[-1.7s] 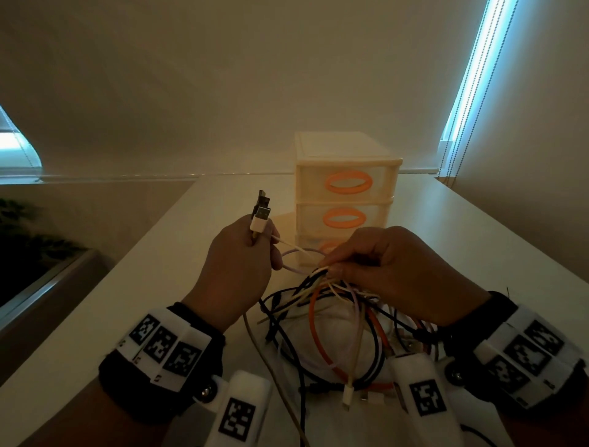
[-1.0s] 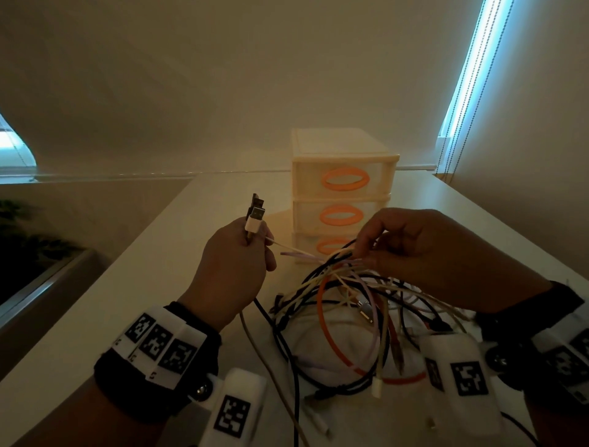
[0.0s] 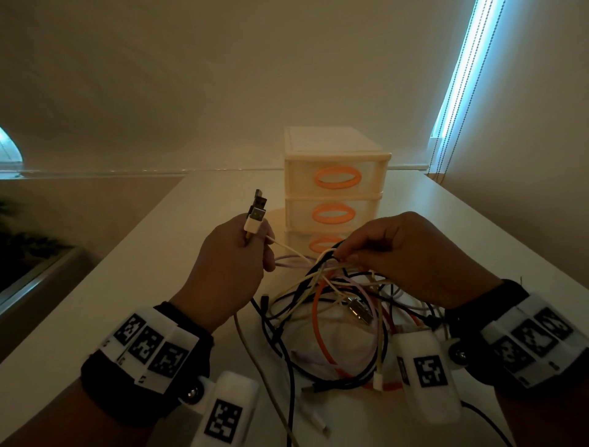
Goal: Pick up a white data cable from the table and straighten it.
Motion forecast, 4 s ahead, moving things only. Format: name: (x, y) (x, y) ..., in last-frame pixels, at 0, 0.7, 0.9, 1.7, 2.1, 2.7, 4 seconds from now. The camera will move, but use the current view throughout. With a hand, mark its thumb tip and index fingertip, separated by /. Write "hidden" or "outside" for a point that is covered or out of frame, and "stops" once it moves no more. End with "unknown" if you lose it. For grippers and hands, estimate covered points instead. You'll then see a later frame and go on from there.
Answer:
white data cable: (308, 259) (317, 257) (319, 258) (312, 259) (353, 233) (330, 245) (286, 230)
tangle of mixed-colour cables: (342, 321) (342, 326) (344, 328) (354, 321) (348, 286) (342, 300) (332, 320)
bunch of straightened black and beige cables: (248, 312) (253, 324) (253, 325) (258, 329) (246, 313) (247, 314) (257, 301)
left hand: (261, 218)/(272, 239) (267, 229)/(280, 245) (268, 229)/(281, 248) (273, 233)/(285, 253) (252, 229)/(266, 247) (254, 217)/(267, 232) (256, 200)/(284, 214)
right hand: (348, 257)/(337, 253) (350, 258)/(324, 236) (354, 258)/(327, 242) (330, 256)/(340, 260) (441, 142)/(437, 165) (420, 170)/(420, 153) (297, 228)/(290, 241)

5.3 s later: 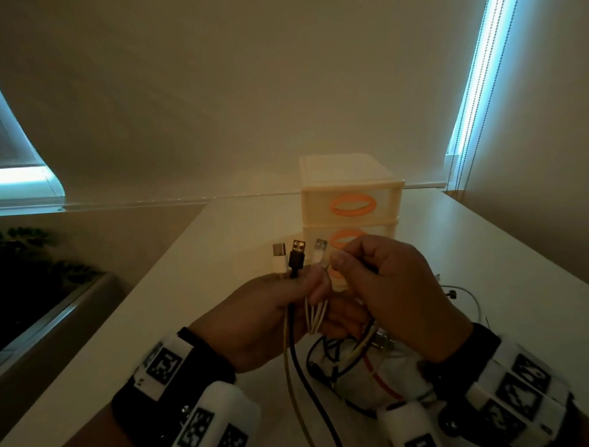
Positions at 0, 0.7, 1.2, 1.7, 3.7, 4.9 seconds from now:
white data cable: (318, 300) (297, 277) (323, 269) hidden hidden hidden
bunch of straightened black and beige cables: (291, 346) (259, 315) (261, 319) hidden hidden hidden
left hand: (319, 267)/(314, 299) (237, 220)/(242, 233) (270, 222)/(271, 250) unknown
right hand: (336, 252)/(338, 268) (333, 270)/(339, 287) (351, 250)/(346, 259) unknown

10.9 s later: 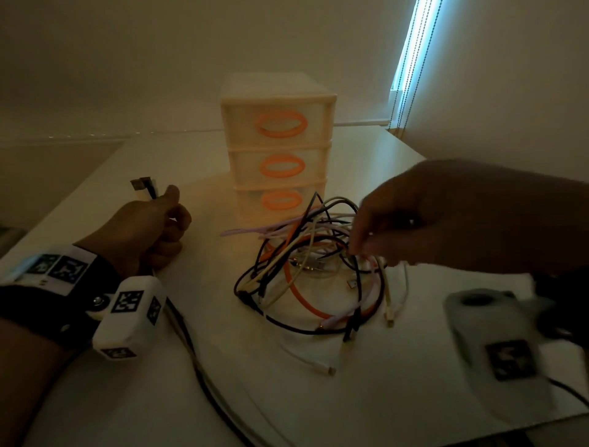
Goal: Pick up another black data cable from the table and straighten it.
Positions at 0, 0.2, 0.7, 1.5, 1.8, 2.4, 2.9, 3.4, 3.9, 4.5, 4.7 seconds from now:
white data cable: (207, 373) (206, 373) (206, 360) (202, 302) (200, 275) (136, 242) (166, 267) (154, 241) (162, 274) (199, 277) (181, 253)
black data cable: (354, 286) (351, 313) (369, 199) (249, 197) (228, 184) (229, 195) (240, 163) (199, 192) (217, 222) (236, 184) (208, 202)
tangle of mixed-colour cables: (313, 267) (313, 267) (309, 254) (287, 265) (290, 263) (271, 254) (287, 244) (284, 242) (290, 241) (311, 245) (289, 235)
bunch of straightened black and beige cables: (177, 318) (176, 316) (181, 315) (187, 277) (177, 256) (126, 238) (162, 276) (151, 246) (149, 248) (194, 268) (181, 256)
left hand: (177, 184)/(186, 223) (178, 182)/(184, 223) (177, 182)/(185, 222) (216, 170)/(222, 210) (148, 138)/(190, 159) (49, 118)/(78, 137) (216, 192)/(195, 233) (113, 119)/(122, 152) (106, 127)/(108, 153) (210, 169)/(211, 207) (148, 141)/(165, 173)
right hand: (363, 228)/(354, 234) (361, 300)/(340, 306) (379, 128)/(377, 142) (221, 190)/(226, 191) (231, 191)/(238, 200) (247, 199)/(252, 222) (262, 151)/(268, 172) (218, 198)/(224, 213) (244, 231)/(252, 254) (241, 176)/(240, 188) (218, 213)/(216, 221)

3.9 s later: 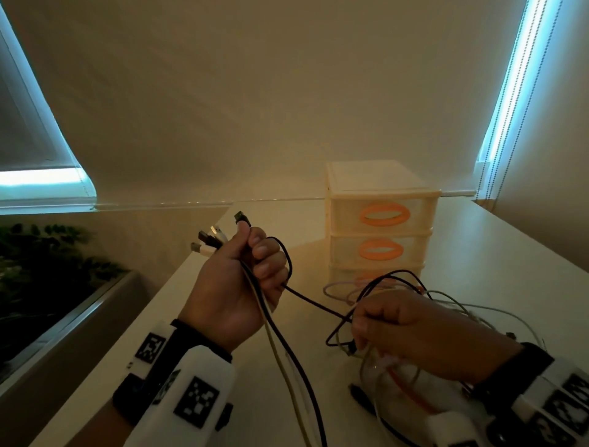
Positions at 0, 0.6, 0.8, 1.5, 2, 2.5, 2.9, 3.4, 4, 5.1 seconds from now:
white data cable: (281, 355) (320, 368) (300, 338) (268, 313) (247, 309) (306, 343) (297, 352) (268, 333) (254, 360) (277, 372)
black data cable: (336, 313) (358, 281) (331, 295) (332, 282) (333, 265) (335, 290) (337, 312) (330, 288) (327, 295) (333, 320)
tangle of mixed-colour cables: (400, 336) (428, 348) (402, 331) (397, 318) (412, 312) (416, 319) (404, 313) (402, 317) (414, 329) (399, 336)
bunch of straightened black and beige cables: (271, 327) (315, 358) (300, 341) (271, 327) (250, 325) (303, 341) (288, 333) (262, 324) (246, 322) (266, 338)
left hand: (251, 222)/(254, 245) (330, 262)/(334, 300) (281, 234)/(295, 264) (242, 218)/(247, 240) (215, 208)/(217, 228) (306, 240)/(312, 276) (273, 231)/(277, 259) (237, 217)/(237, 240) (216, 217)/(214, 237) (251, 225)/(252, 250)
right hand: (354, 320)/(362, 346) (360, 272)/(354, 280) (335, 304)/(331, 310) (367, 282)/(365, 297) (384, 267)/(405, 290) (345, 300)/(336, 300) (338, 328)/(324, 310) (373, 309)/(390, 309) (412, 308)/(408, 289) (384, 296)/(379, 281)

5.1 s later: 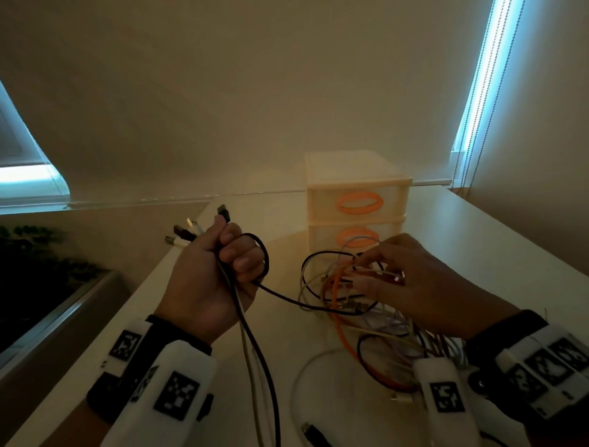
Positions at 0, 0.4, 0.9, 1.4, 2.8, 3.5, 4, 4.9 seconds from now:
white data cable: (256, 359) (259, 362) (249, 360) (237, 346) (224, 356) (285, 363) (213, 313) (267, 354)
black data cable: (308, 306) (313, 323) (325, 294) (362, 262) (362, 324) (306, 270) (304, 267) (302, 294)
tangle of mixed-colour cables: (373, 318) (369, 330) (387, 320) (372, 291) (316, 313) (326, 347) (319, 315) (328, 316)
bunch of straightened black and beige cables: (244, 327) (247, 328) (237, 324) (226, 317) (217, 322) (276, 339) (211, 323) (260, 332)
left hand: (226, 217)/(227, 241) (233, 218)/(233, 244) (219, 223)/(221, 244) (204, 222)/(203, 239) (188, 217)/(186, 235) (253, 217)/(262, 249) (176, 189)/(177, 208) (236, 218)/(241, 244)
right hand: (358, 280)/(354, 267) (371, 275)/(356, 269) (432, 229)/(434, 240) (498, 194)/(499, 220) (444, 229)/(425, 251) (291, 295)/(294, 251) (327, 271)/(331, 297) (312, 299)/(319, 318)

